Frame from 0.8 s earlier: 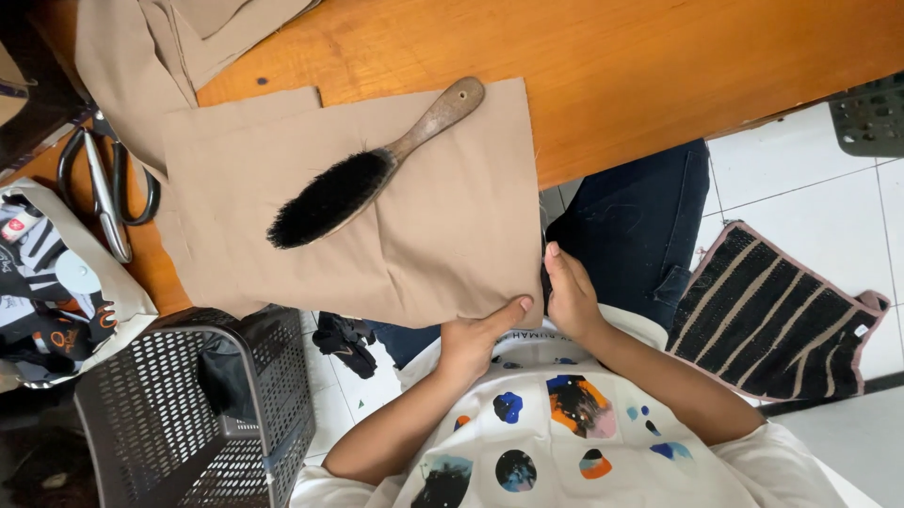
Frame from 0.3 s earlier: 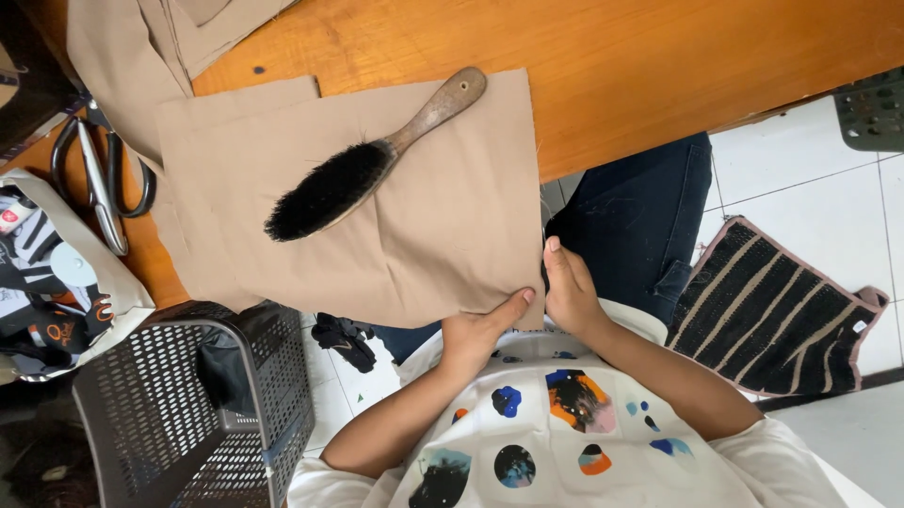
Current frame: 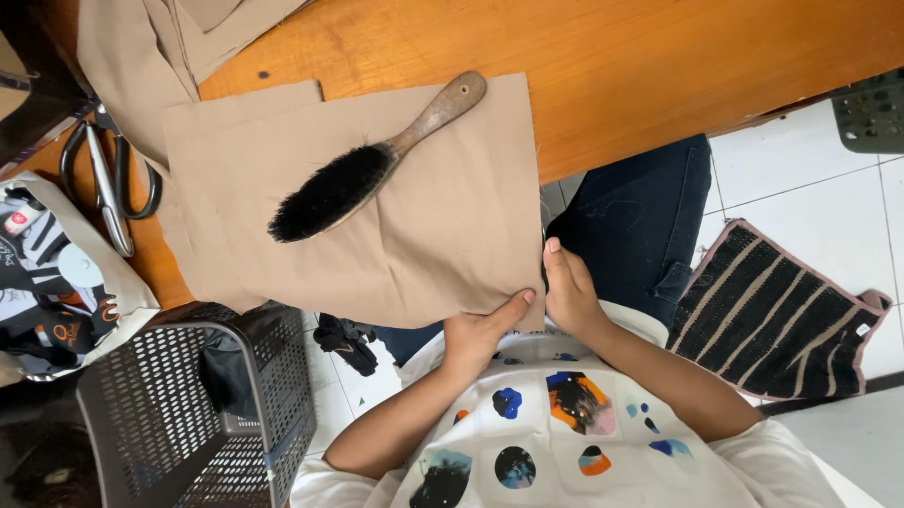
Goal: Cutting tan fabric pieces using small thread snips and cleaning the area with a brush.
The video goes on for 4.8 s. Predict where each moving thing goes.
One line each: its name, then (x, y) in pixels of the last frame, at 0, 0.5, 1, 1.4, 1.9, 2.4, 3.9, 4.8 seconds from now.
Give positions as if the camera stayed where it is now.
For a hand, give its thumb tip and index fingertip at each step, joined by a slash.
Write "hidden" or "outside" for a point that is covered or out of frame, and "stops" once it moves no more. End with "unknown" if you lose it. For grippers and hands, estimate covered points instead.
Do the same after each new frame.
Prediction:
small black thread snips: (545, 267) (545, 267) (546, 265) (547, 258) (559, 250) (566, 249) (573, 247) (561, 261)
left hand: (538, 285)/(498, 262) (539, 290)/(500, 268) (539, 288)/(500, 268) (539, 288)/(500, 268) (543, 303)/(517, 271) (525, 382)/(534, 380) (530, 259)/(509, 226) (552, 230)/(552, 244)
right hand: (556, 236)/(519, 275) (556, 236)/(520, 278) (559, 234)/(520, 273) (559, 232)/(521, 270) (529, 246)/(535, 253) (536, 246)/(539, 248) (547, 249)/(546, 250) (569, 234)/(529, 242)

